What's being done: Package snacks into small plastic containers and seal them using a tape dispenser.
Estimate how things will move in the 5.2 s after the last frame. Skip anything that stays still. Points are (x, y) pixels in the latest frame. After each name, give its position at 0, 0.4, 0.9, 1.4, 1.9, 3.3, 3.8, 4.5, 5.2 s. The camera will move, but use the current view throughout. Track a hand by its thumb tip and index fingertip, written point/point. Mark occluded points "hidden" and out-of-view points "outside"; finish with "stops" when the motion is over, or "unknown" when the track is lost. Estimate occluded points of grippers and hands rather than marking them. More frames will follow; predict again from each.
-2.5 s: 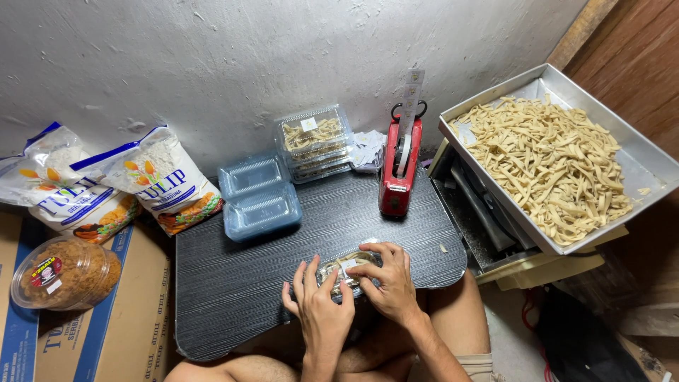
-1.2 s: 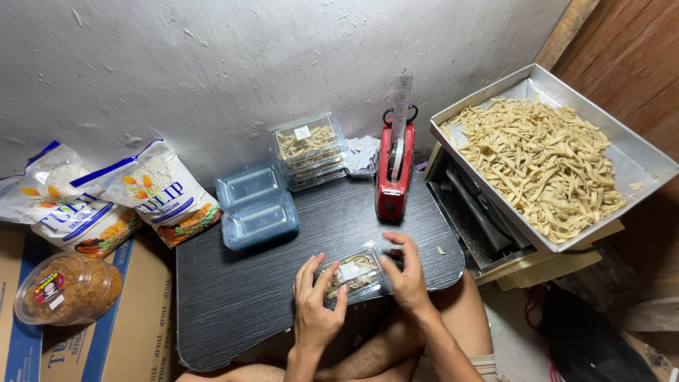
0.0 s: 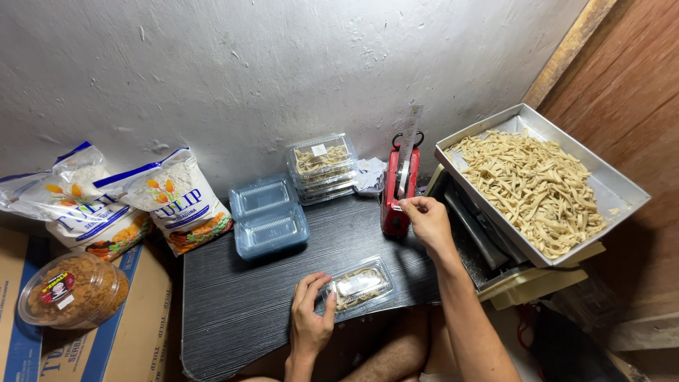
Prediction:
piece of clear tape: hidden hidden (398, 213) (399, 218) (401, 216) (394, 220) (395, 220) (380, 247) (395, 278)
right hand: (401, 202)/(399, 207) (398, 207)/(398, 207) (396, 212)/(416, 199) (402, 220)/(419, 216) (402, 217)/(414, 221) (394, 220)/(415, 226) (395, 220)/(416, 219) (380, 240)/(398, 242) (393, 282)/(405, 269)

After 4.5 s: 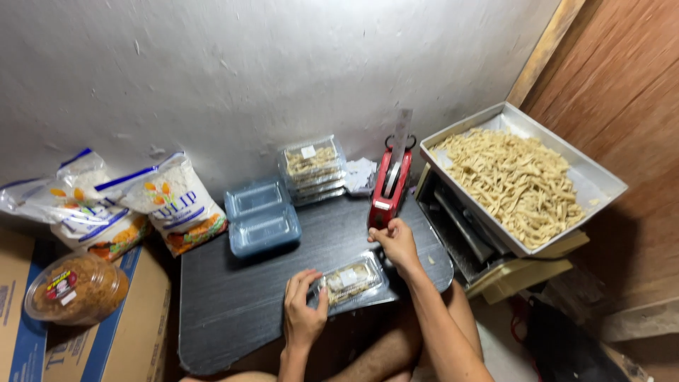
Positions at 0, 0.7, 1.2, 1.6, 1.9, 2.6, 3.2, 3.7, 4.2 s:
piece of clear tape: (371, 236) (385, 264) (384, 268) stops
right hand: (371, 229)/(388, 230) (383, 268)/(395, 255) (383, 269)/(397, 255) (383, 272)/(396, 259) (382, 272)/(396, 259) (381, 271)/(395, 259) (387, 267)/(400, 257) (383, 272)/(395, 260) (382, 270)/(396, 260)

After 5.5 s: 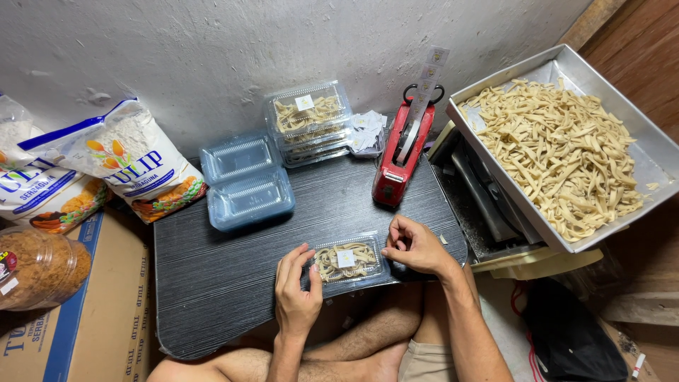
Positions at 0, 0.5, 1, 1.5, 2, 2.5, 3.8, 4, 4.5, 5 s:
right hand: (382, 253)/(399, 242) (379, 249)/(389, 238) (378, 244)/(384, 232) (377, 242)/(383, 224) (386, 234)/(390, 235) (392, 239)/(384, 248) (378, 244)/(385, 255) (375, 245)/(381, 254) (376, 246)/(387, 258) (375, 238)/(382, 253)

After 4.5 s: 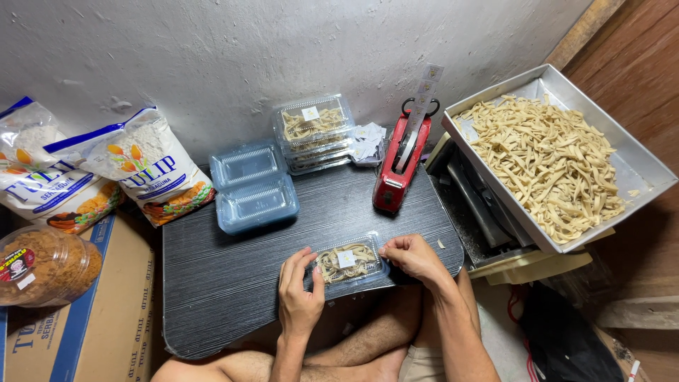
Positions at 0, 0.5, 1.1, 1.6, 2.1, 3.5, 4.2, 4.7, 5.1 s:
piece of clear tape: hidden hidden hidden hidden hidden (393, 187) (390, 189) (367, 199) (332, 245)
right hand: (378, 250)/(389, 261) (377, 242)/(384, 256) (396, 179)/(392, 180) (395, 175)/(393, 179) (395, 181)/(391, 186) (392, 187)/(391, 189) (391, 188)/(394, 190) (378, 207)/(366, 198) (359, 263)/(336, 245)

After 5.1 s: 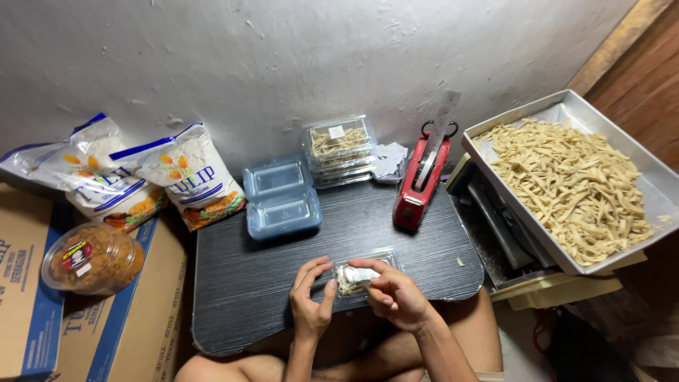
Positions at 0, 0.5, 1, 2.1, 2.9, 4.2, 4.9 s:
piece of clear tape: (348, 263) (331, 278) (326, 274) (331, 279) (340, 294) stops
left hand: (331, 281)/(333, 268) (333, 281)/(336, 284) (330, 280)/(332, 284) (324, 287)/(325, 295) (336, 292)/(336, 300) (338, 289)/(335, 298) (337, 290)/(328, 296)
right hand: (374, 282)/(351, 264) (354, 300)/(332, 279) (349, 302)/(330, 274) (410, 260)/(408, 243) (397, 264)/(407, 238) (397, 263)/(405, 240) (396, 265)/(404, 243)

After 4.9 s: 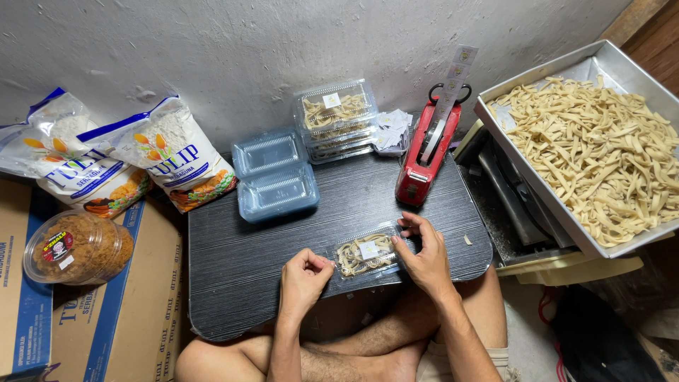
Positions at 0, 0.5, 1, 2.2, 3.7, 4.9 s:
clear plastic snack container with white label: (365, 255) (364, 255) (365, 255) (364, 254) (363, 252) (349, 200)
left hand: (331, 265)/(322, 272) (328, 263)/(323, 271) (328, 262)/(321, 270) (320, 260)/(319, 265) (327, 256)/(332, 266) (328, 257)/(333, 250)
right hand: (394, 239)/(402, 215) (393, 238)/(402, 214) (393, 238)/(402, 215) (393, 239)/(401, 215) (391, 237)/(398, 216) (351, 228)/(343, 208)

